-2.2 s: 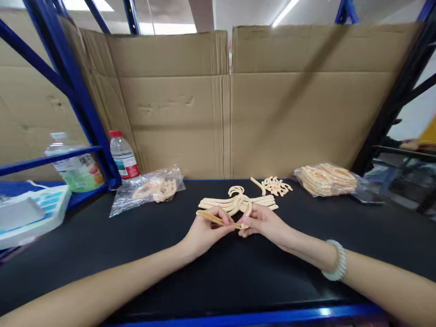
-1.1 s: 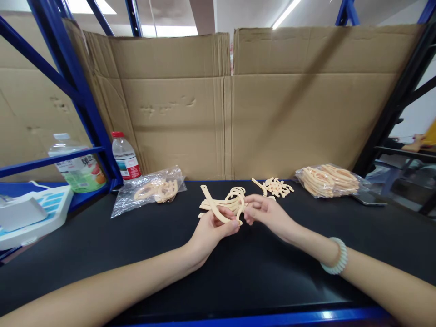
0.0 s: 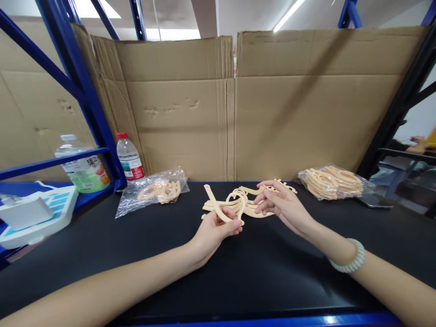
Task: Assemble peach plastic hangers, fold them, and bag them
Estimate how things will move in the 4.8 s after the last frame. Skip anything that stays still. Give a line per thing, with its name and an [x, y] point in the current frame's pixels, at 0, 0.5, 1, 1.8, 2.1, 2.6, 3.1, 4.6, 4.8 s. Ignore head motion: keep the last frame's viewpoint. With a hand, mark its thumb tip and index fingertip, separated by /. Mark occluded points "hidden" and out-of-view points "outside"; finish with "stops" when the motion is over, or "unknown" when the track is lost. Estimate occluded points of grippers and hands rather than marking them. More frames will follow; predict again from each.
peach plastic hanger: [236, 223] [236, 223] [238, 224] [238, 231] [238, 229] [239, 216] [241, 201] [238, 188] [238, 188]
peach hanger arm: [252, 192] [251, 184] [256, 197] [245, 210] [244, 203] [265, 204] [262, 203] hidden hidden
peach plastic hanger: [244, 211] [244, 211] [244, 211] [244, 211] [244, 211] [244, 211] [244, 211] [240, 199] [240, 198]
peach plastic hanger: hidden hidden hidden hidden hidden hidden [242, 208] [239, 195] [239, 194]
left hand: [245, 221]/[234, 218] [244, 225]/[237, 220] [246, 229]/[238, 226] [245, 235]/[237, 230] [245, 228]/[235, 225] [237, 212]/[229, 211] [212, 198]/[208, 195] [241, 217]/[235, 195] [240, 216]/[233, 194]
right hand: [263, 190]/[259, 187] [257, 204]/[256, 198] [249, 215]/[248, 215] [243, 231]/[249, 228] [240, 231]/[250, 228] [247, 216]/[252, 212] [272, 201]/[274, 199] [248, 202]/[247, 190] [249, 202]/[248, 191]

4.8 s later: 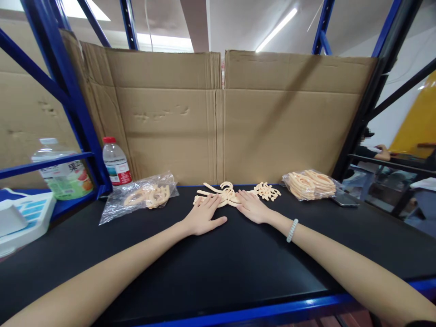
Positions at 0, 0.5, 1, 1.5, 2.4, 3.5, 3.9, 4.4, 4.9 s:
left hand: [227, 218]/[222, 198] [225, 207]/[221, 191] [218, 203]/[218, 195] [216, 202]/[217, 194] [214, 223]/[220, 222] [213, 223]/[218, 215] [213, 223]/[218, 215] [213, 223]/[219, 208] [213, 222]/[214, 205]
right hand: [236, 205]/[236, 195] [235, 206]/[235, 194] [240, 205]/[234, 196] [243, 203]/[236, 197] [238, 226]/[227, 220] [240, 231]/[235, 213] [240, 232]/[236, 215] [241, 232]/[235, 216] [267, 188]/[260, 187]

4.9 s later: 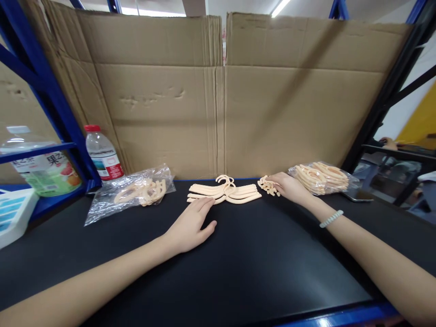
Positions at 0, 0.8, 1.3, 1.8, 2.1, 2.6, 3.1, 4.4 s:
small peach hanger end hook: hidden hidden [272, 182] [282, 171] [258, 176] [254, 182] [275, 181] [271, 192]
left hand: [214, 222]/[215, 202] [215, 221]/[220, 206] [213, 219]/[219, 209] [211, 216]/[218, 212] [211, 214]/[218, 211] [209, 209]/[217, 203] [206, 206]/[211, 206] [207, 208]/[213, 207]
right hand: [274, 183]/[266, 181] [267, 186]/[263, 189] [271, 179]/[269, 183] [282, 161]/[284, 164] [266, 179]/[263, 180] [262, 193]/[258, 188] [262, 195]/[265, 191] [259, 203]/[267, 203]

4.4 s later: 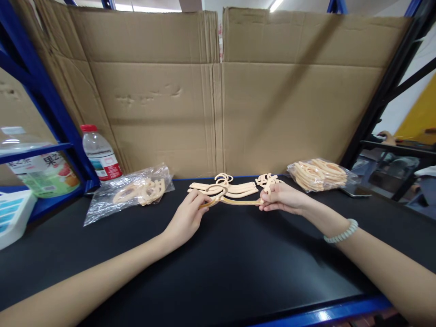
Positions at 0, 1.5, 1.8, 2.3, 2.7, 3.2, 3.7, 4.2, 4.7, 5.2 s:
peach plastic hanger: [221, 198] [226, 211] [227, 214] [227, 214] [227, 214] [225, 214] stops
small peach hanger end hook: [270, 189] [279, 204] [281, 208] stops
left hand: [205, 206]/[212, 206] [206, 219]/[211, 220] [206, 222]/[212, 222] [194, 206]/[200, 206] [190, 200]/[194, 200] [182, 209]/[189, 206] [177, 207]/[186, 205] [193, 200]/[196, 201] [194, 201]/[199, 202] [193, 201]/[203, 197]
right hand: [257, 200]/[266, 200] [281, 205]/[277, 203] [283, 212]/[281, 208] [285, 208]/[285, 208] [284, 208]/[285, 208] [285, 210]/[286, 209] [282, 210]/[285, 209] [279, 203]/[282, 204] [276, 200]/[282, 202] [275, 200]/[281, 201]

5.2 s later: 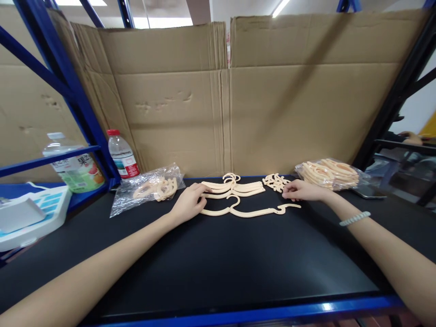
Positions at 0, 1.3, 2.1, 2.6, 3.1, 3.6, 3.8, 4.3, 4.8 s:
small peach hanger end hook: hidden [278, 187] [277, 177] [273, 172] [280, 173] [279, 180] stops
left hand: [203, 197]/[212, 194] [209, 199]/[215, 195] [208, 195]/[215, 194] [211, 197]/[223, 192] [210, 199]/[220, 196] stops
right hand: [281, 198]/[288, 199] [281, 192]/[275, 191] [286, 168]/[284, 168] [275, 181]/[278, 165] [271, 190]/[275, 186] [268, 191]/[273, 192] stops

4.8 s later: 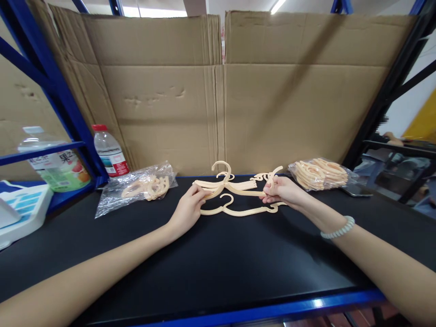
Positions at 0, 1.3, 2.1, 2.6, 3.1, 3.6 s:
peach plastic hanger: [225, 186] [222, 190] [224, 208] stops
small peach hanger end hook: [272, 177] [274, 184] [278, 206] [281, 209] hidden hidden
left hand: [204, 198]/[213, 196] [195, 202]/[199, 202] [194, 216]/[198, 222] [192, 218]/[200, 215] [198, 214]/[202, 216] [197, 216]/[210, 207]
right hand: [259, 193]/[266, 192] [273, 179]/[269, 182] [280, 208]/[281, 206] [266, 207]/[264, 202] [261, 213]/[256, 210] [261, 212]/[256, 209]

